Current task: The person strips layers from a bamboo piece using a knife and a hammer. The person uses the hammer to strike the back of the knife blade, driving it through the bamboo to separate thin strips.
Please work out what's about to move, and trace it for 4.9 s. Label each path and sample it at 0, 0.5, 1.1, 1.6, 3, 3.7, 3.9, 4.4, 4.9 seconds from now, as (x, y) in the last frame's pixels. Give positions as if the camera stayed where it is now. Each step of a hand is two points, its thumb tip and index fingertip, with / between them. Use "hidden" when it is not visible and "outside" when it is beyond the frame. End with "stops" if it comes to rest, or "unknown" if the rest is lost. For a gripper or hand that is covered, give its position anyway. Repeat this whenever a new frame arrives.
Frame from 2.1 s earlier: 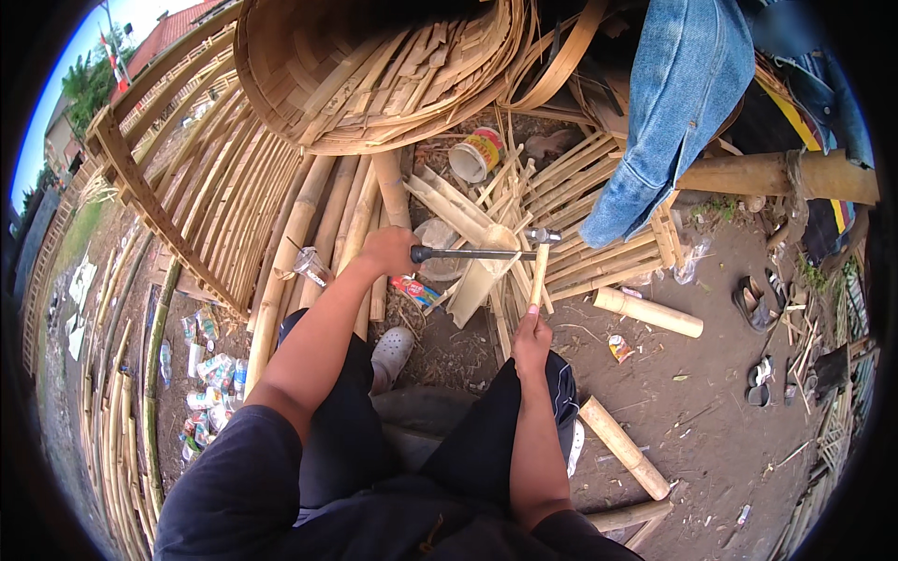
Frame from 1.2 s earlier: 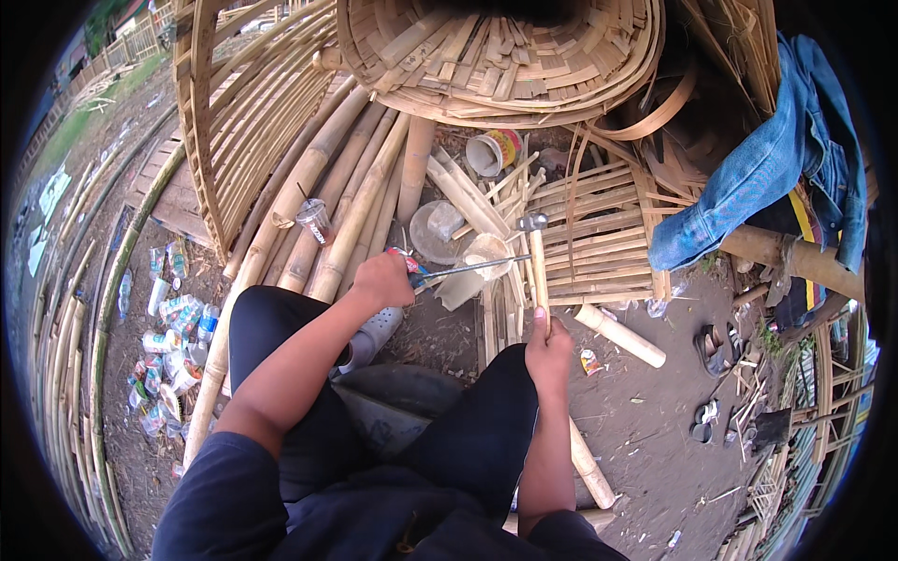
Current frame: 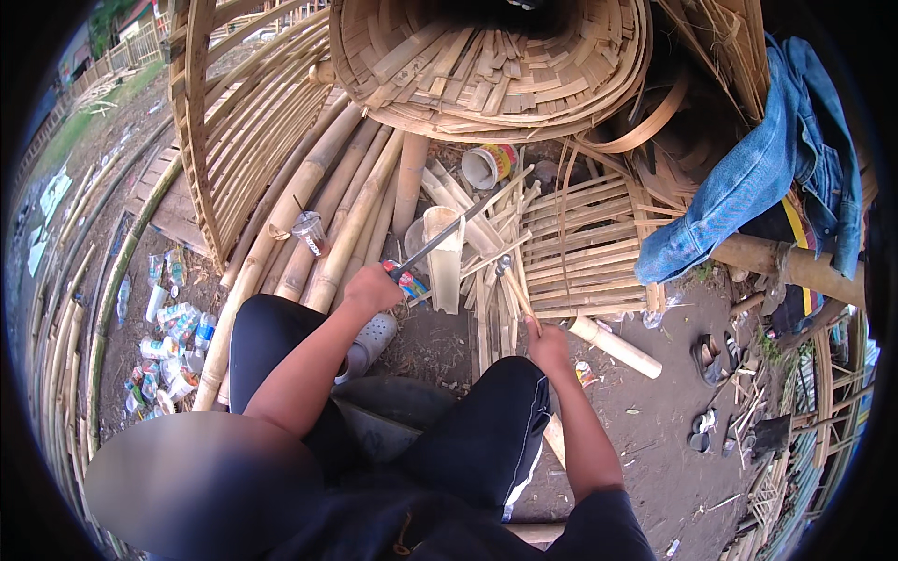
wooden-handled metal hammer: (519, 293) (553, 258) (614, 270) (624, 206) (627, 282) (540, 250) (517, 275) (524, 278) (622, 220)
long black-handled knife: (435, 243) (452, 265) (455, 271) (447, 269) (451, 273) (445, 268) (448, 267) (448, 267) (434, 268)
split bamboo half-section: (443, 257) (460, 269) (462, 275) (453, 271) (460, 272) (453, 267) (454, 267) (456, 265) (443, 264)
left hand: (396, 288)/(382, 284) (398, 300)/(388, 292) (398, 305)/(390, 294) (391, 302)/(382, 294) (401, 305)/(393, 297) (400, 302)/(393, 299) (396, 302)/(389, 297) (402, 305)/(393, 298) (388, 305)/(381, 297)
right hand: (529, 317)/(537, 329) (551, 296)/(552, 312) (569, 286)/(566, 297) (610, 256)/(607, 286) (578, 292)/(568, 304) (545, 287)/(547, 304) (529, 297)/(537, 314) (535, 308)/(541, 324) (585, 257)/(577, 276)

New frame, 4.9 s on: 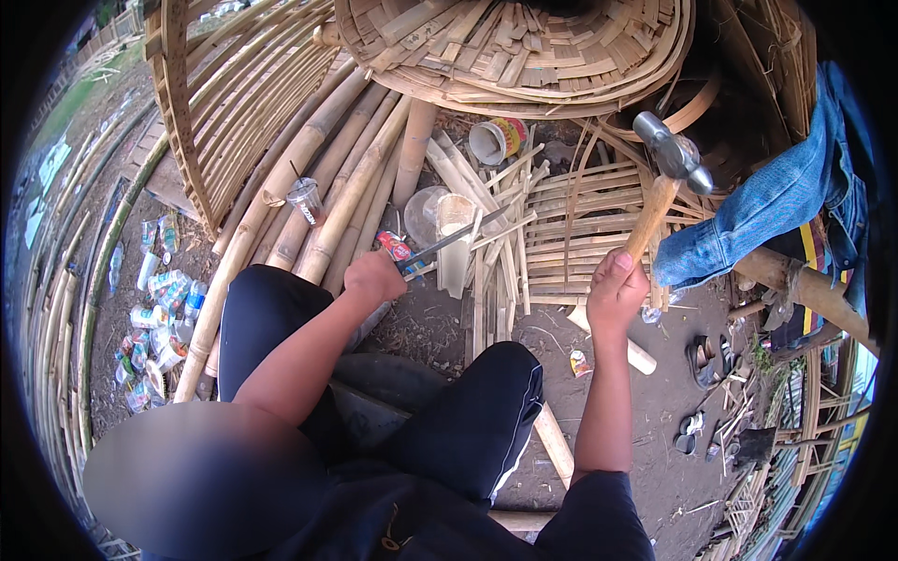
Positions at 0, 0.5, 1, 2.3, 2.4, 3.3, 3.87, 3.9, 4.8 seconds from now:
wooden-handled metal hammer: (650, 217) (557, 221) (533, 237) (576, 194) (610, 201) (518, 255) (519, 262) (525, 251) (594, 215)
long black-handled knife: (443, 244) (454, 247) (452, 252) (447, 257) (446, 257) (451, 258) (454, 266) (456, 263) (448, 266)
split bamboo half-section: (453, 241) (464, 241) (465, 244) (459, 242) (458, 241) (461, 240) (469, 245) (471, 241) (469, 235)
left hand: (391, 280)/(384, 270) (394, 279)/(385, 274) (398, 281)/(392, 275) (399, 292)/(392, 288) (400, 292)/(393, 288) (406, 292)/(398, 287) (411, 293)/(404, 291) stops
right hand: (607, 252)/(596, 270) (560, 259)/(562, 283) (544, 266)/(550, 286) (573, 237)/(572, 266) (576, 240)/(569, 266) (526, 279)/(532, 295) (527, 279)/(535, 296) (532, 274)/(540, 291) (569, 246)/(565, 267)

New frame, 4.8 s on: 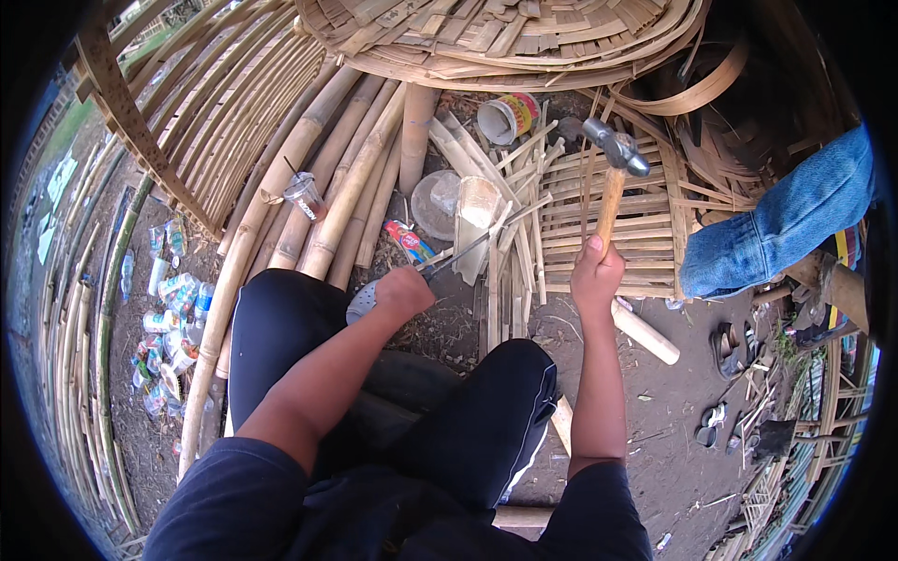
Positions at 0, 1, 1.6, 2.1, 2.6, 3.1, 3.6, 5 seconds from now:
wooden-handled metal hammer: (610, 201) (554, 216) (548, 221) (541, 227) (524, 249) (525, 257) (521, 267) (538, 230)
right hand: (583, 236)/(579, 259) (559, 248)/(562, 269) (555, 255)/(556, 273) (549, 257)/(551, 276) (533, 269)/(538, 286) (533, 277)/(541, 294) (527, 286)/(533, 297) (544, 262)/(544, 272)

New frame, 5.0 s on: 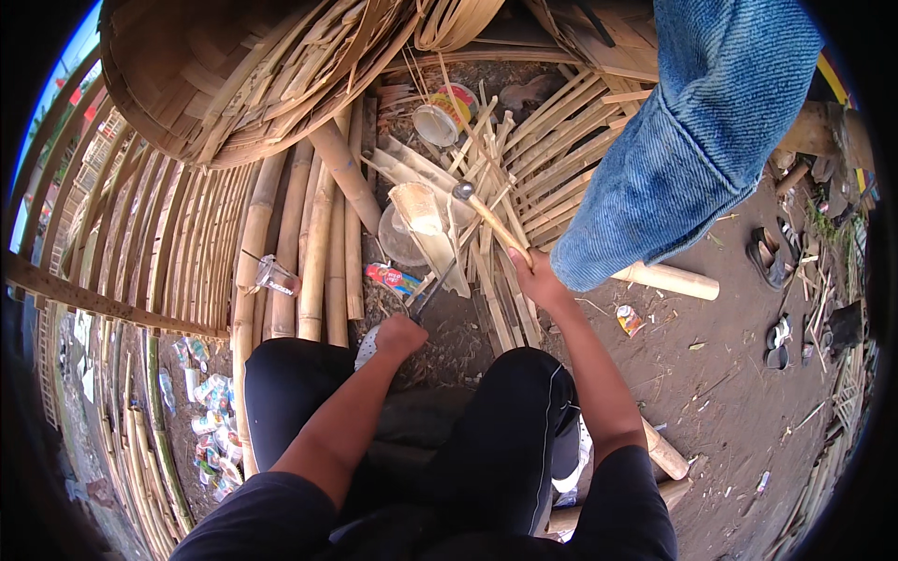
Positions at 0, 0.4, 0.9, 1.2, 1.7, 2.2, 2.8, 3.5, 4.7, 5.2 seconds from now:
wooden-handled metal hammer: (495, 223) (514, 266) (500, 253) (521, 202) (504, 195) (502, 216) (493, 222) (496, 252) (501, 277) (510, 281)
long black-handled knife: (432, 290) (434, 285) (446, 286) (437, 294) (438, 294) (434, 300) (437, 299) (441, 299) (445, 306) (449, 308)
thin bamboo strip: (453, 236) (448, 234) (464, 228) (454, 233) (454, 240) (447, 244) (449, 241) (453, 237) (469, 256) (459, 261)
left hand: (420, 331)/(407, 328) (422, 326)/(408, 324) (429, 328)/(415, 328) (427, 333)/(415, 331) (425, 335)/(412, 334) (420, 337)/(409, 336) (424, 336)/(412, 336) (428, 336)/(419, 336) stops
right hand: (513, 255)/(523, 264) (526, 277)/(541, 284) (511, 271)/(527, 278) (518, 243)/(528, 244) (517, 239)/(528, 245) (530, 256)/(540, 257) (515, 262)/(521, 262) (514, 282)/(524, 287) (513, 284)/(527, 295) (516, 294)/(528, 304)

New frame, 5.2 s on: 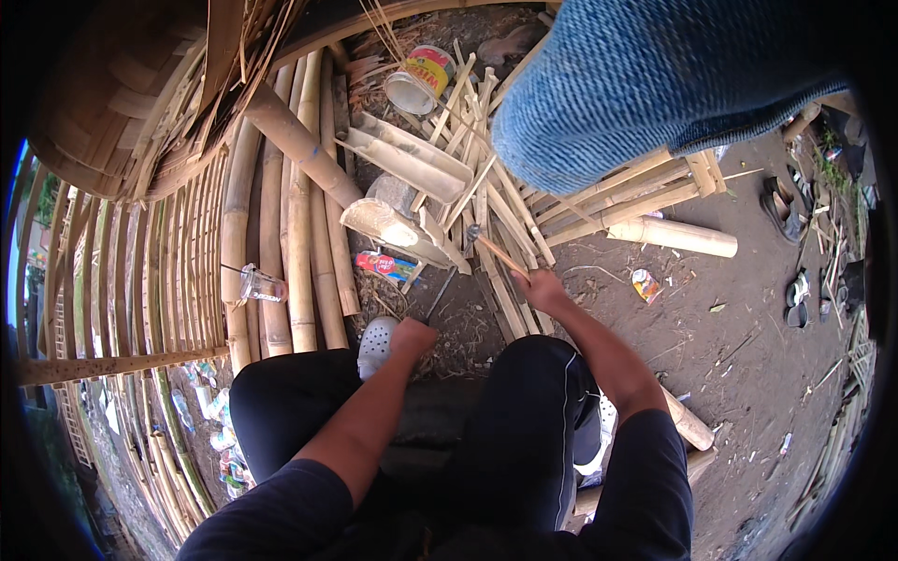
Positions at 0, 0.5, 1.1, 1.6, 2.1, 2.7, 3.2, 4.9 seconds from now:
wooden-handled metal hammer: (502, 255) (486, 220) (499, 237) (502, 212) (501, 205) (492, 211) (486, 195) (473, 229)
long black-handled knife: (441, 293) (428, 289) (438, 293) (432, 298) (437, 300) (437, 303) (437, 305) (426, 323)
split bamboo half-section: (397, 233) (389, 206) (399, 206) (387, 213) (393, 218) (387, 226) (383, 226) (383, 239)
thin bamboo strip: (443, 240) (415, 205) (429, 207) (420, 214) (429, 220) (421, 228) (418, 233) (430, 256)
left hand: (427, 333)/(415, 334) (417, 327)/(403, 325) (430, 332)/(417, 330) (428, 337)/(416, 336) (428, 340)/(417, 338) (429, 341)/(419, 339) (429, 343)/(417, 341) (427, 356)/(404, 357)
right hand: (510, 270)/(526, 278) (512, 255)/(526, 263) (508, 267)/(520, 276) (504, 251)/(515, 261) (502, 243)/(509, 251) (501, 248)/(516, 260) (497, 235)/(511, 249) (491, 263)/(506, 277)

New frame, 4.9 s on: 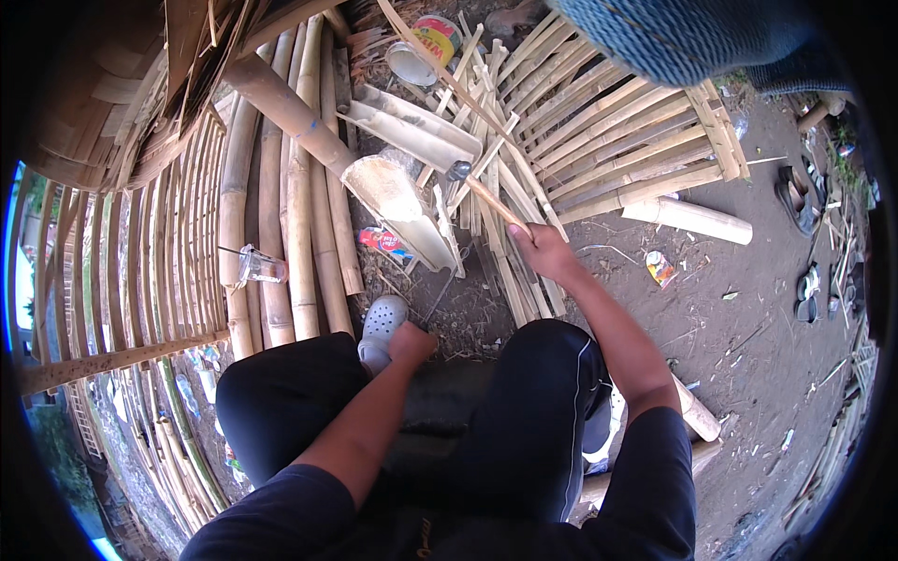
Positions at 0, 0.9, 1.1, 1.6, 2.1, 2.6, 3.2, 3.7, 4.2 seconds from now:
wooden-handled metal hammer: (494, 202) (487, 220) (493, 188) (477, 223) (558, 409) (464, 321) (395, 350) (406, 369) (414, 376)
long black-handled knife: (439, 299) (439, 299) (439, 295) (436, 296) (427, 249) (389, 247) (382, 240) (371, 265) (380, 267)
split bamboo half-section: (397, 209) (409, 207) (412, 198) (434, 169) (485, 194) stops
thin bamboo strip: (446, 229) (473, 229) (476, 215) (484, 181) (509, 185) stops
left hand: (439, 333)/(415, 334) (438, 334)/(412, 332) (438, 334)/(413, 333) (434, 334)/(415, 334) (418, 304)/(411, 301) (396, 286)/(381, 295) (350, 284)/(353, 270) (330, 293)/(328, 298) (335, 294)/(338, 299)
right hand: (511, 239)/(526, 255) (508, 226)/(526, 242) (503, 238)/(515, 250) (522, 230)/(544, 249) (581, 278)/(590, 305) (515, 229)/(512, 238) (461, 334)/(463, 324) (457, 361)/(468, 361) (438, 341)/(459, 346)

